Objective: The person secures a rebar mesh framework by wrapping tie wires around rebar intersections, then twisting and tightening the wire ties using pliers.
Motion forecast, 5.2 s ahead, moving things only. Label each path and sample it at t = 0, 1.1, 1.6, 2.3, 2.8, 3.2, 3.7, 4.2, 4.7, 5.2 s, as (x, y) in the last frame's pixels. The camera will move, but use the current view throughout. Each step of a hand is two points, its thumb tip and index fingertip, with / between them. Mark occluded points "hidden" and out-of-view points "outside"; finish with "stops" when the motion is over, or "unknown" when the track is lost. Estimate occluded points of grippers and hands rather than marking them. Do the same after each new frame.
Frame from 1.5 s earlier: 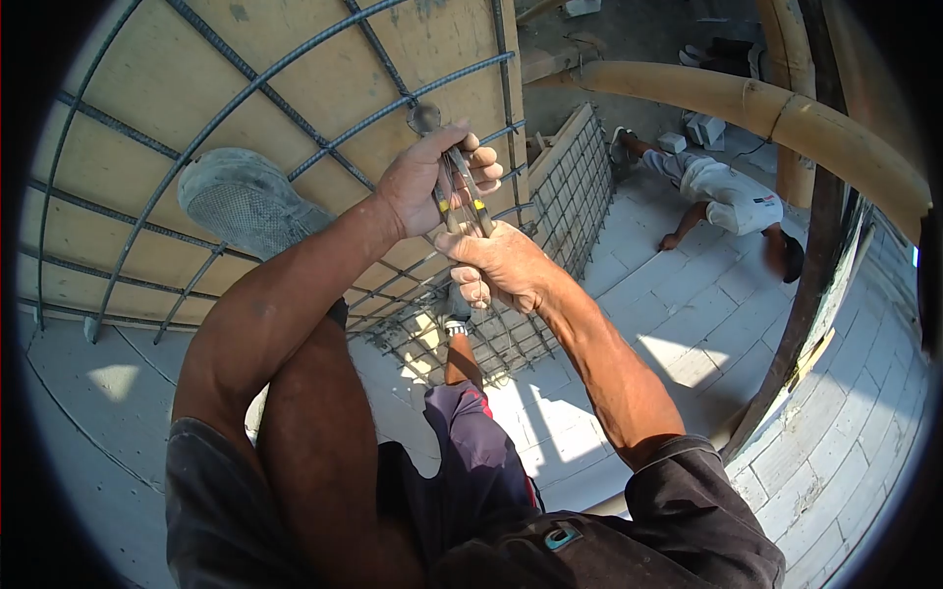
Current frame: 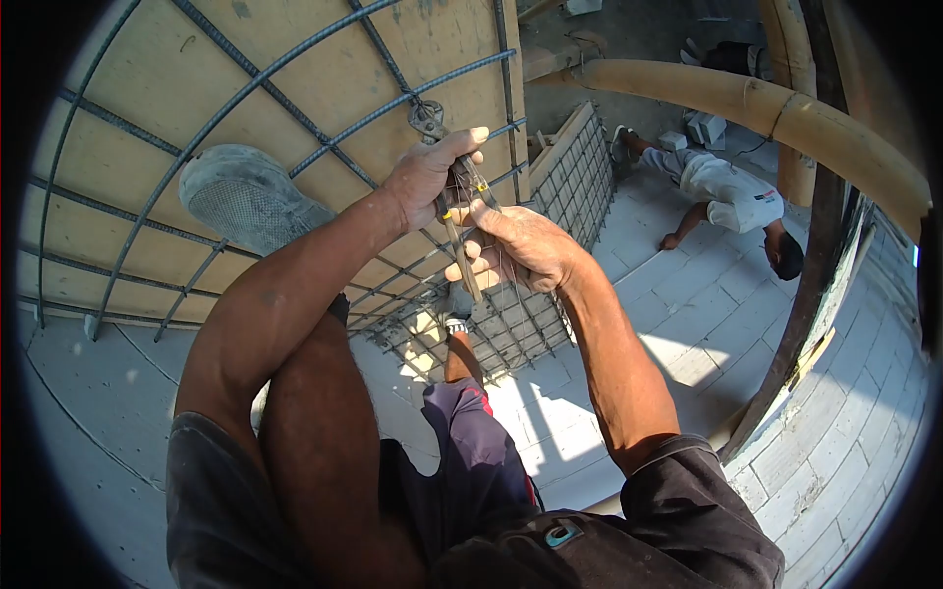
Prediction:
metal pliers with yellow-banded handles: (457, 194) (460, 199) (450, 197) (460, 198) (450, 191) (460, 192) (451, 197) (463, 194) (430, 202) (476, 169)
thin tie wire strands: (474, 199) hidden (455, 191) hidden hidden hidden hidden hidden hidden (417, 227)
left hand: (478, 134)/(473, 156) (455, 122)/(465, 149) (466, 129)/(459, 154) (471, 125)/(467, 149) (455, 128)/(452, 150) (476, 136)/(460, 146) (444, 136)/(455, 150) (452, 136)/(459, 150) (428, 152)/(415, 169) (426, 164)/(431, 169)
right hand: (479, 197)/(460, 234) (466, 240)/(487, 213) (449, 234)/(436, 259) (467, 216)/(449, 250) (445, 241)/(480, 201) (466, 230)/(463, 220) (460, 251)/(469, 218) (458, 220)/(476, 217) (428, 216)/(402, 238) (470, 182)/(475, 166)

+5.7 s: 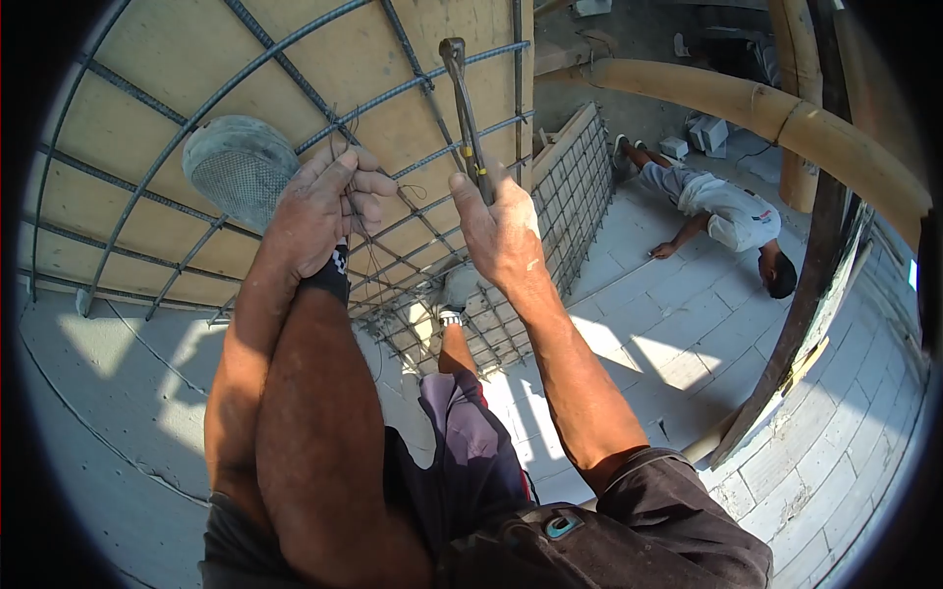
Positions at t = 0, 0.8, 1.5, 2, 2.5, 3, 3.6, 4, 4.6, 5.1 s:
metal pliers with yellow-banded handles: (467, 130) (477, 176) (469, 165) (474, 163) (503, 160) (563, 128) (570, 75) (574, 70) (545, 38) (541, 37)
thin tie wire strands: (361, 206) (359, 207) (376, 166) (396, 153) (429, 160) (513, 140) (541, 87) (542, 75) (510, 44) (508, 41)
left hand: (350, 154)/(374, 165) (350, 147)/(374, 163) (335, 125)/(374, 145) (370, 110)/(404, 122) (424, 125)/(440, 127) (502, 99)/(502, 103) (489, 110)/(480, 108) (479, 75)/(459, 59) (480, 60)/(491, 3) (463, 33)/(479, 14)
right hand: (456, 171)/(471, 156) (465, 195)/(472, 177) (427, 206)/(443, 216) (413, 210)/(415, 207) (455, 206)/(460, 201) (526, 164)/(528, 161) (559, 109)/(561, 106) (561, 98)/(565, 94) (540, 66)/(544, 53) (540, 61)/(540, 52)

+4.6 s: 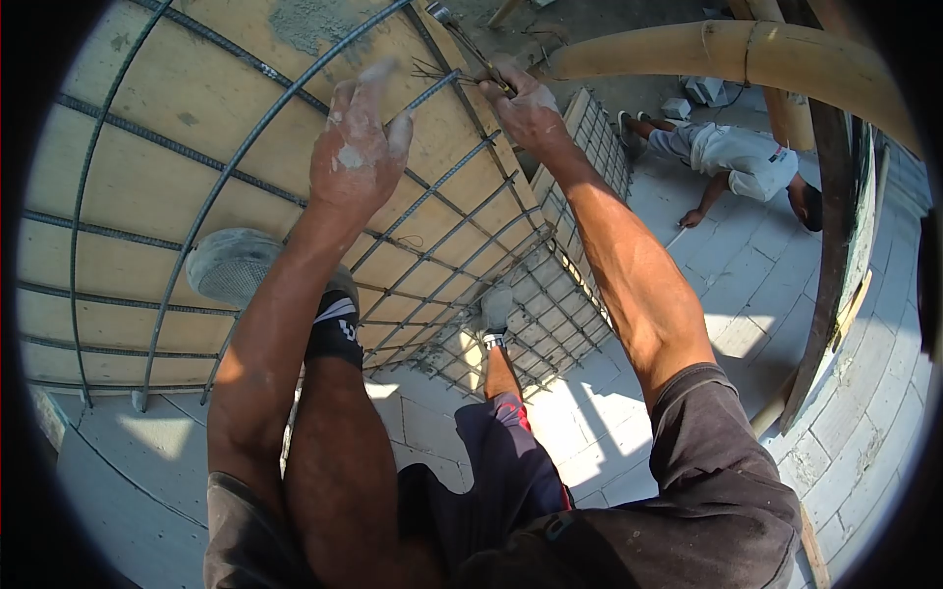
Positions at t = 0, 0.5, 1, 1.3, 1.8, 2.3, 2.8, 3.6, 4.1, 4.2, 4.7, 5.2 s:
metal pliers with yellow-banded handles: (477, 56) (473, 57) (475, 51) (498, 52) (507, 61) (511, 87) (475, 40) (515, 80) (520, 126) (541, 128) (541, 131) (529, 106)
thin tie wire strands: (446, 75) (438, 76) (444, 77) (455, 85) (487, 140) (468, 122) (470, 87) (484, 128) (464, 139) (461, 138) (464, 141) (466, 146)
left hand: (407, 112)/(392, 54) (388, 88)/(399, 62) (395, 81)/(395, 76) (424, 77)/(422, 70) (444, 95)/(446, 84) (449, 83)/(466, 67) (460, 99)/(467, 72) (454, 88)/(484, 35) (436, 84)/(450, 47) (433, 82)/(442, 50) (437, 77)/(434, 64) (439, 77)/(432, 66)
right hand: (482, 87)/(484, 71) (479, 82)/(479, 71) (480, 85)/(488, 76) (480, 96)/(484, 102) (475, 104)/(473, 115) (466, 130)/(462, 139) (477, 96)/(486, 99) (486, 107)/(485, 122) (483, 156)/(473, 162) (505, 188)/(513, 184) (562, 187)/(560, 157) (592, 151)/(546, 115)

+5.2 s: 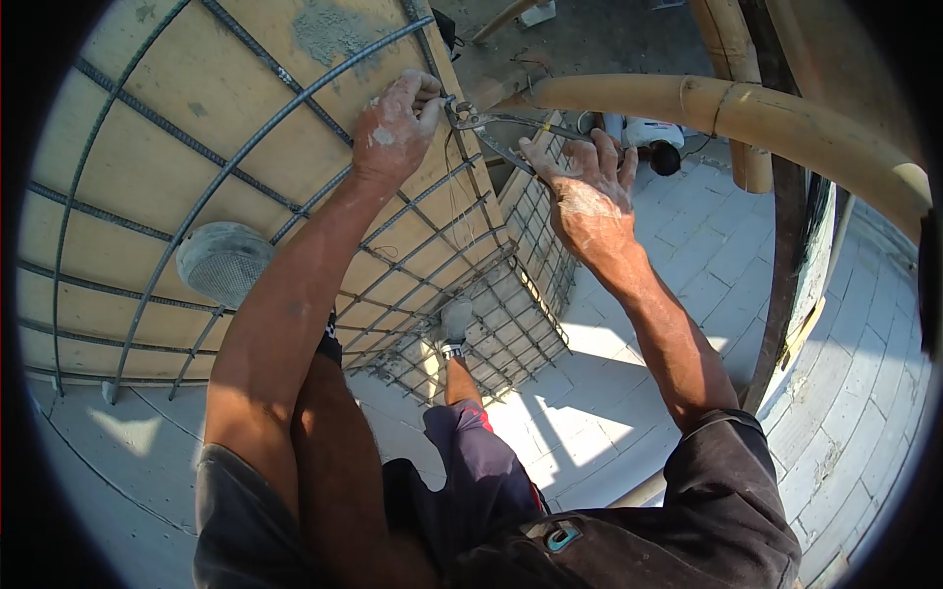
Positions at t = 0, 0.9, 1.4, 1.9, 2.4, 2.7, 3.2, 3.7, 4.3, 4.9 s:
metal pliers with yellow-banded handles: (516, 138) (512, 140) (505, 144) (483, 169) (482, 176) (481, 169) (480, 179) stops
thin tie wire strands: (454, 169) (457, 168) (455, 163) (518, 117) (480, 102) (471, 107) (449, 127) (427, 167) (470, 140) (456, 128)
right hand: (567, 184)/(530, 149) (557, 175)/(547, 164) (545, 176)/(544, 157) (490, 202)/(480, 235) (512, 205)/(483, 223) (484, 221)/(507, 207) (509, 202)/(478, 225) (469, 214)/(462, 232) (512, 196)/(488, 230) (470, 228)/(480, 229)

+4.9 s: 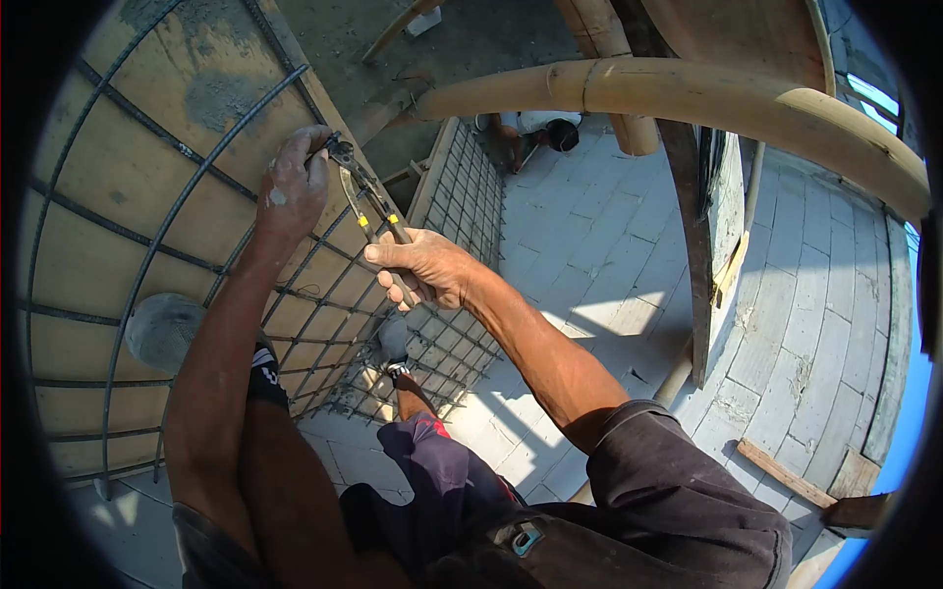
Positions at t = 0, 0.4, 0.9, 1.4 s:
thin tie wire strands: (342, 165) (359, 175) (314, 263) (354, 168)
left hand: (319, 154)/(320, 131) (346, 192)/(326, 146) (342, 192)/(323, 191) (383, 180)/(383, 204)
right hand: (370, 254)/(382, 252) (392, 250)/(425, 211) (381, 251)/(402, 227) (402, 230)/(410, 213)

